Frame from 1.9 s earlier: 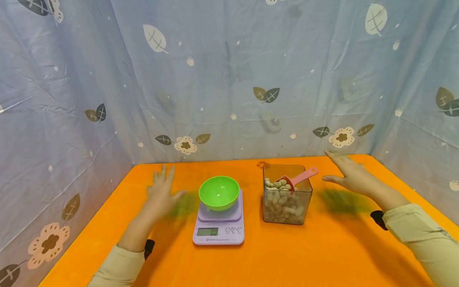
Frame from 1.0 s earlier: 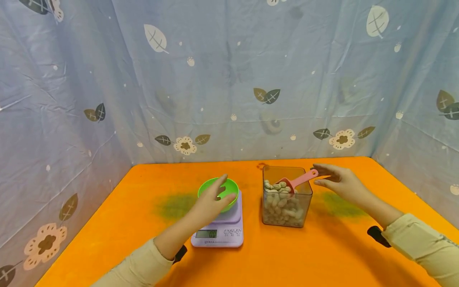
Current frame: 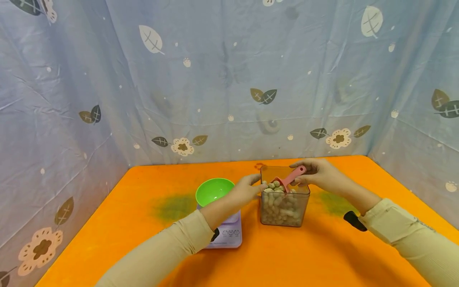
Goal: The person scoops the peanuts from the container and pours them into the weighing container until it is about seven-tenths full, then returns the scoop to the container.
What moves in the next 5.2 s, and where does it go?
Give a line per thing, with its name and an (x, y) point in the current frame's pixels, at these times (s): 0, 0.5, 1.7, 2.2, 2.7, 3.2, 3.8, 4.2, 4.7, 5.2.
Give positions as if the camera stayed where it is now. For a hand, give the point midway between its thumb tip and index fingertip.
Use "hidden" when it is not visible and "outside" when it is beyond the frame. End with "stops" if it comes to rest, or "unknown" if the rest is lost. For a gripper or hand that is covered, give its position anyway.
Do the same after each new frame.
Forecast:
pink plastic scoop: (287, 181) (286, 181) (286, 177) (291, 176) (298, 171) (296, 164) (281, 160) (269, 162) (255, 169) (243, 177)
left hand: (266, 180) (268, 180) (266, 180) (265, 180) (266, 180) (253, 177) (223, 174) (206, 175) (197, 191) (198, 195)
right hand: (296, 173) (292, 173) (302, 167) (312, 165) (322, 162) (320, 153) (305, 150) (291, 152) (275, 158) (254, 163)

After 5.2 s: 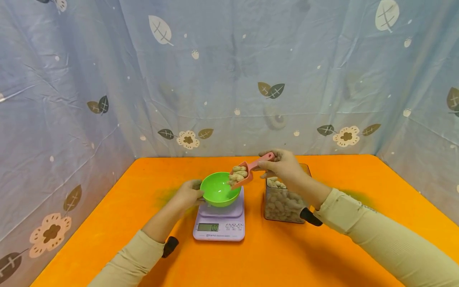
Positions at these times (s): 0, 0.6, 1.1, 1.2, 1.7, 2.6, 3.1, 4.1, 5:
pink plastic scoop: (247, 171) (254, 166) (275, 157) (280, 157) (304, 159) (308, 171) (304, 177) (303, 176) (294, 179)
left hand: (202, 188) (202, 188) (200, 183) (199, 181) (206, 171) (264, 173) (271, 173) stops
right hand: (260, 158) (269, 152) (295, 144) (301, 143) (329, 145) (314, 154) (298, 168) (296, 166) (291, 167)

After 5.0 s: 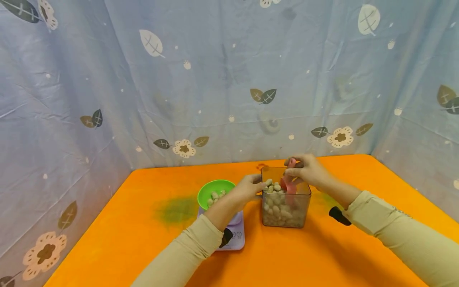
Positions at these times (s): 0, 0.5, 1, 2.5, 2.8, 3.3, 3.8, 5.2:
pink plastic scoop: (290, 182) (287, 182) (286, 178) (292, 163) (285, 161) (270, 163) (256, 168) (251, 169)
left hand: (268, 180) (267, 180) (267, 179) (245, 179) (229, 177) (208, 177) (198, 185) (200, 196)
right hand: (285, 170) (293, 165) (298, 163) (317, 152) (308, 150) (292, 152) (275, 155) (266, 154)

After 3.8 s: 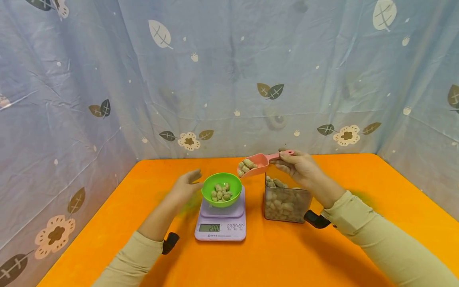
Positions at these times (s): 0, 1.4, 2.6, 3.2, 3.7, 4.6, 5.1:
pink plastic scoop: (260, 163) (255, 164) (303, 167) (301, 173) (289, 174) (287, 174) (292, 171)
left hand: (202, 177) (203, 188) (226, 176) (259, 178) (270, 178) stops
right hand: (280, 151) (270, 150) (317, 148) (302, 162) (292, 164) (299, 161) (312, 159)

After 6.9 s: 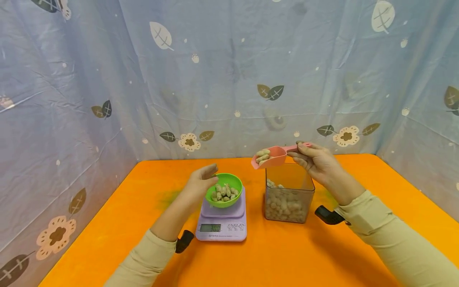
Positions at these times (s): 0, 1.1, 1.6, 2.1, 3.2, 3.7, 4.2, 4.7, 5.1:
pink plastic scoop: (277, 155) (253, 170) (248, 170) (259, 163) (305, 169) (299, 173) (294, 175) (287, 174) (285, 173)
left hand: (218, 171) (204, 187) (205, 189) (205, 189) (236, 178) (262, 176) (270, 176) stops
right hand: (300, 143) (270, 155) (258, 155) (273, 148) (314, 150) (298, 165) (295, 164) (293, 164) (299, 159)

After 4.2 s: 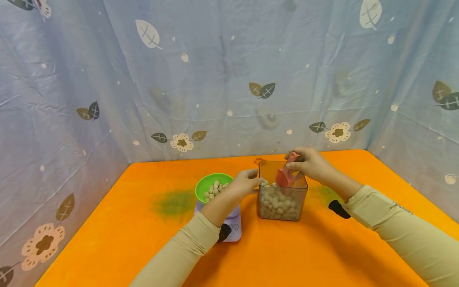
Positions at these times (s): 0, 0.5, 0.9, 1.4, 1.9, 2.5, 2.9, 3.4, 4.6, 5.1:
pink plastic scoop: (286, 174) (279, 173) (277, 172) (284, 168) (292, 166) (289, 159) (280, 155) (267, 156) (240, 167) (263, 157)
left hand: (262, 175) (265, 176) (266, 176) (264, 175) (264, 175) (254, 171) (234, 166) (209, 167) (198, 190) (196, 187)
right hand: (288, 163) (285, 163) (291, 157) (304, 155) (316, 154) (315, 147) (306, 143) (289, 144) (254, 153) (283, 143)

